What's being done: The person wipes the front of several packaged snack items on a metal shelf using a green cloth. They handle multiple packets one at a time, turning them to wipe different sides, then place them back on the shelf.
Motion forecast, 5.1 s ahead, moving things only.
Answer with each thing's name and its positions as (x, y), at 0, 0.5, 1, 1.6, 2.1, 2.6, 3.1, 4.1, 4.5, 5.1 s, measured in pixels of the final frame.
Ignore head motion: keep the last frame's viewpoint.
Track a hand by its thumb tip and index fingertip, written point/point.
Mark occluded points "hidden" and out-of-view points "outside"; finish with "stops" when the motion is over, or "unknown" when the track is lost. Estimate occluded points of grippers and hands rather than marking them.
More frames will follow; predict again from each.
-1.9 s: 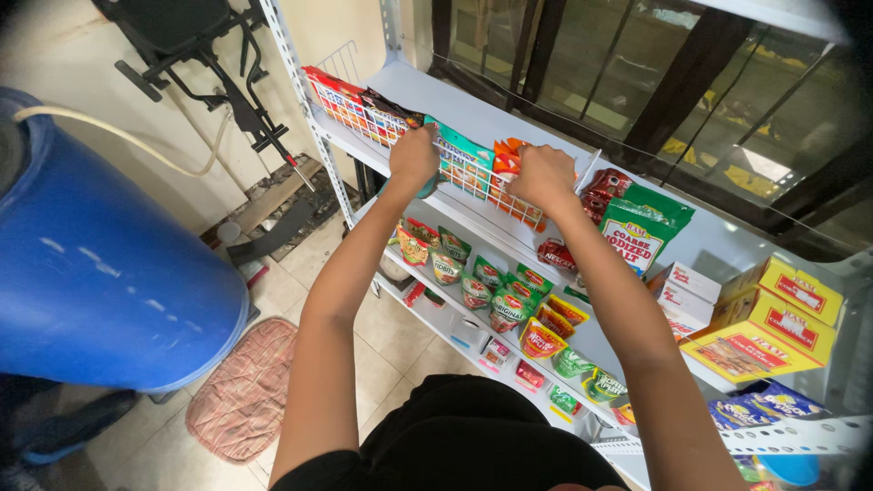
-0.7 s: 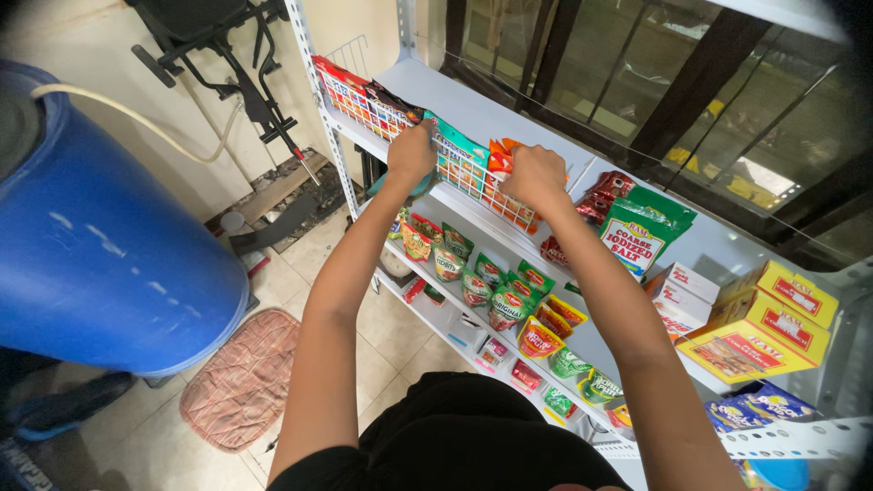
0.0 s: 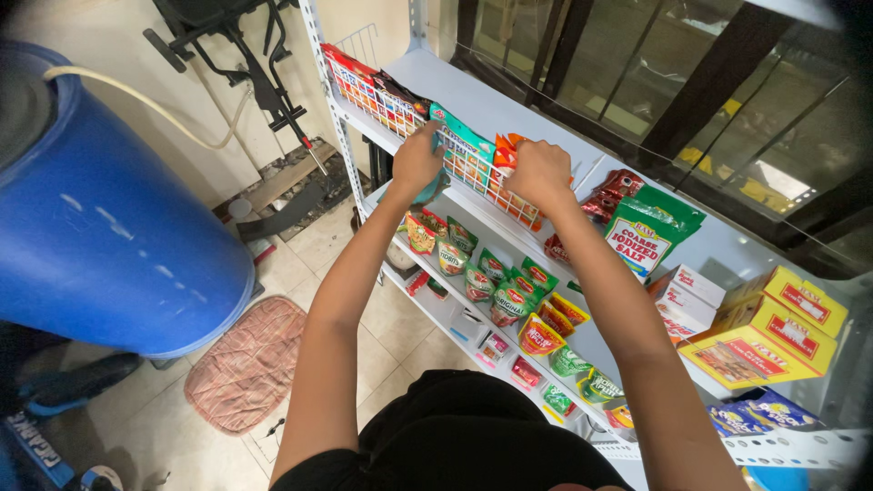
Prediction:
green cloth: (430, 187) (447, 196) (448, 216) (543, 201) (615, 203) (541, 205) (512, 204) (452, 195) (472, 198) (469, 200)
red Nescafe coffee packet: (554, 247) (554, 247) (554, 247) (552, 229) (551, 212) (500, 206) (483, 209) (441, 170) (446, 188) (448, 178)
left hand: (443, 148)/(440, 126) (440, 153)/(427, 140) (419, 178)/(422, 175) (532, 252)/(535, 223) (541, 197)/(541, 200) (483, 180)/(492, 180) (462, 187)/(494, 169) (391, 157)/(448, 139) (424, 163)/(444, 152) (430, 165)/(449, 147)
right hand: (513, 184)/(521, 164) (493, 170)/(513, 138) (448, 241)/(449, 204) (533, 221)/(543, 206) (602, 213)/(621, 200) (526, 232)/(541, 193) (508, 231)/(507, 199) (444, 231)/(435, 208) (469, 215)/(465, 192) (468, 231)/(454, 215)

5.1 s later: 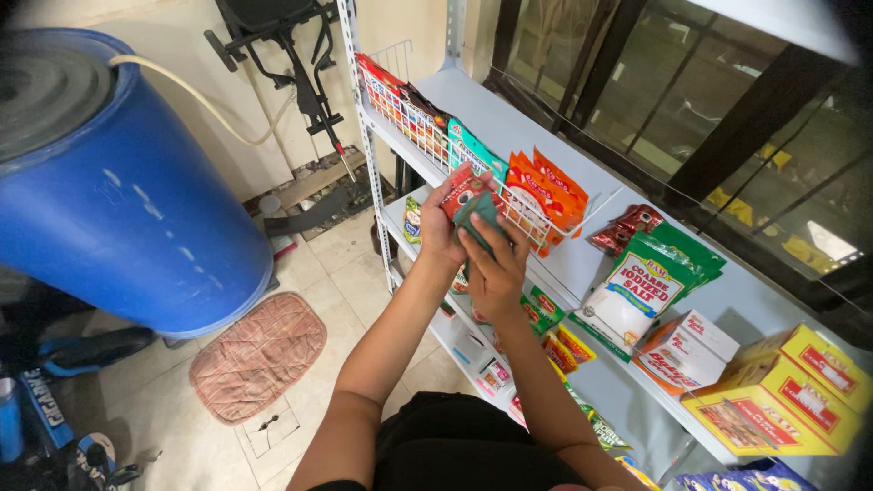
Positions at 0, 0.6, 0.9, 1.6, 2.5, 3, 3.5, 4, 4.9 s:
green cloth: (479, 218) (480, 214) (520, 206) (499, 238) (514, 227) (515, 211) (517, 219) (507, 219) (503, 229)
red Nescafe coffee packet: (465, 195) (472, 192) (482, 207) (477, 197) (462, 184) (477, 200) (484, 217) (474, 212) (469, 203)
left hand: (448, 180)/(469, 165) (457, 178)/(476, 165) (464, 185)/(485, 170) (456, 183)/(472, 165) (439, 170)/(452, 152) (461, 174)/(476, 168) (484, 186)/(492, 188) (474, 180)/(479, 179) (466, 169)/(472, 171)
right hand: (474, 248)/(462, 231) (476, 245)/(465, 228) (512, 221)/(511, 202) (491, 234)/(494, 216) (502, 238)/(507, 235) (509, 223)/(513, 211) (512, 232)/(509, 223) (512, 244)/(501, 238) (505, 237)/(499, 231)

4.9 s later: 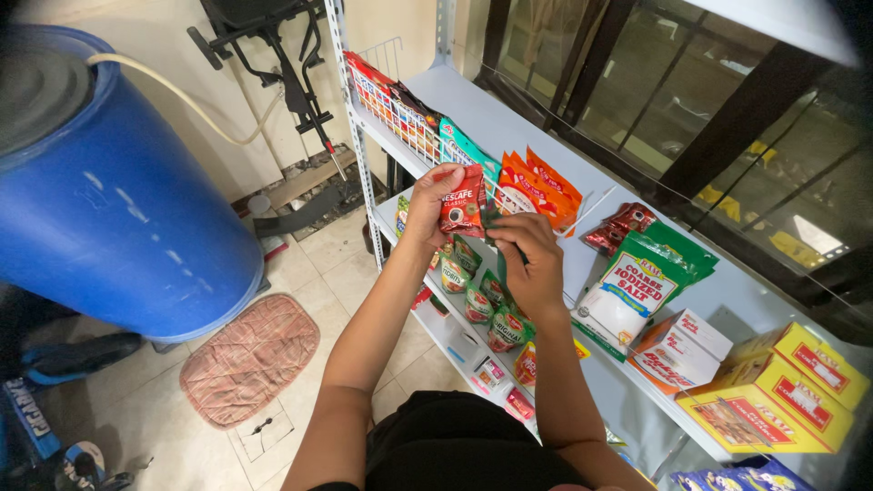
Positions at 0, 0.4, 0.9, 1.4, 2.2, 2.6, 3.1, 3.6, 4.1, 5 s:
green cloth: (496, 229) (502, 217) (501, 214) (496, 223) (492, 273) (482, 277) (490, 282) (500, 289) (521, 246) (504, 213)
red Nescafe coffee packet: (462, 203) (473, 216) (475, 221) (468, 214) (471, 218) (463, 205) (477, 212) (480, 213) (464, 205) (475, 224)
left hand: (459, 168)/(465, 171) (475, 182)/(480, 183) (478, 189)/(484, 191) (469, 185)/(475, 186) (470, 183)/(477, 185) (452, 173)/(461, 171) (458, 199)/(476, 154) (445, 206)/(471, 169) (438, 171)/(448, 179) (469, 184)/(475, 195)
right hand: (498, 238)/(493, 232) (500, 229)/(496, 220) (496, 231)/(492, 223) (496, 237)/(492, 233) (505, 235)/(501, 222) (492, 236)/(490, 230) (507, 228)/(486, 215) (512, 242)/(494, 222) (528, 237)/(532, 220) (490, 238)/(489, 220)

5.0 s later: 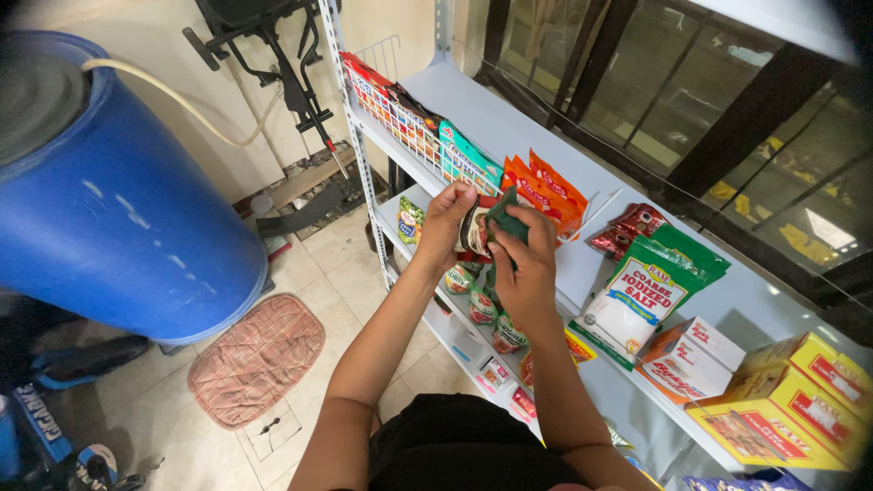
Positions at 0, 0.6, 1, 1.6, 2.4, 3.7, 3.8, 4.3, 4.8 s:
green cloth: (506, 220) (500, 230) (499, 248) (487, 227) (501, 242) (473, 207) (475, 205) (472, 201) (470, 220)
red Nescafe coffee packet: (476, 229) (469, 218) (465, 227) (458, 226) (467, 216) (462, 248) (462, 247) (458, 225) (463, 200)
left hand: (469, 187)/(476, 199) (455, 183)/(463, 191) (451, 186)/(460, 194) (449, 188)/(454, 197) (448, 180)/(454, 190) (453, 199)/(459, 212) (454, 199)/(460, 212) (448, 190)/(454, 202) (439, 189)/(445, 199)
right hand: (492, 245)/(490, 226) (475, 254)/(486, 239) (494, 256)/(494, 250) (475, 255)/(470, 238) (500, 242)/(500, 232) (472, 224)/(468, 198) (472, 222)/(470, 195) (464, 230)/(461, 201) (457, 247)/(453, 224)

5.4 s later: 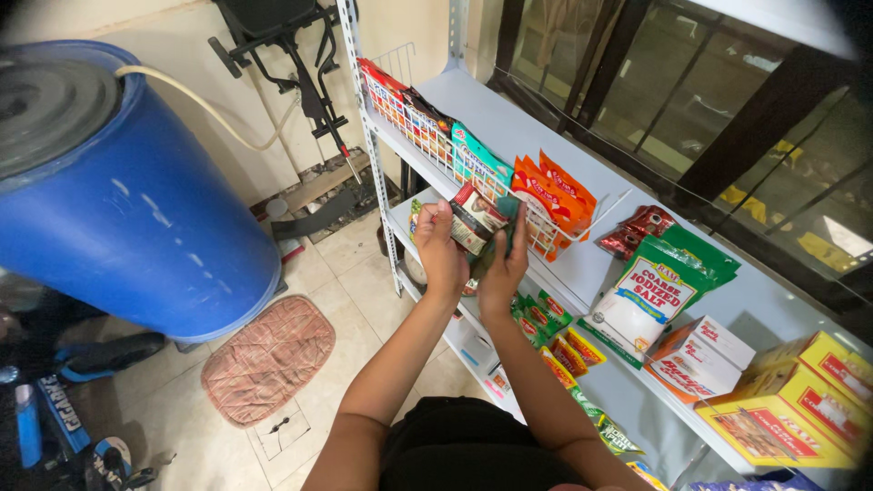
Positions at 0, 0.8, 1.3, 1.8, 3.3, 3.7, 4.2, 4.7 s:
green cloth: (502, 225) (494, 262) (495, 241) (483, 245) (513, 276) (494, 269) (511, 247) (535, 252)
red Nescafe coffee packet: (475, 221) (483, 219) (482, 222) (486, 221) (475, 253) (461, 248) (484, 222) (486, 223)
left hand: (438, 204)/(449, 211) (481, 203)/(474, 183) (478, 209)/(505, 189) (477, 210)/(508, 193) (432, 201)/(477, 188) (426, 201)/(472, 183) (450, 210)/(472, 195) (459, 199)/(478, 198)
right hand: (500, 231)/(518, 205) (501, 247)/(508, 242) (502, 243)/(500, 214) (493, 255)/(490, 227) (495, 250)/(498, 237) (475, 246)/(480, 233) (495, 214)/(501, 200) (505, 225)/(507, 211)

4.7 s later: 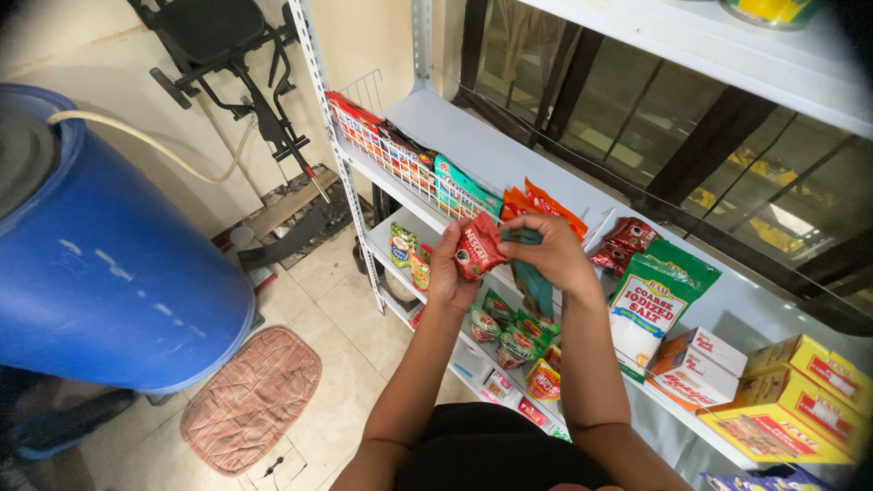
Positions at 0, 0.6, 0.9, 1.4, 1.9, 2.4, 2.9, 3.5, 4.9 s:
green cloth: (532, 273) (485, 302) (478, 302) (479, 302) (476, 302) (491, 297) (497, 307) (564, 317) (641, 346)
red Nescafe coffee packet: (479, 247) (451, 247) (445, 251) (441, 251) (448, 251) (452, 258) (451, 266) (514, 266) (557, 287)
left hand: (449, 225)/(467, 221) (408, 240)/(422, 235) (407, 241)/(424, 236) (404, 240)/(429, 230) (411, 241)/(434, 237) (418, 246)/(431, 242) (422, 254)/(435, 248) (486, 247)/(500, 238) (470, 261)/(471, 250)
right hand: (499, 248)/(499, 234) (456, 271)/(466, 266) (451, 274)/(457, 272) (451, 295)/(457, 273) (445, 285)/(456, 270) (478, 253)/(476, 245) (473, 266)/(472, 262) (542, 269)/(544, 262) (580, 287)/(585, 284)

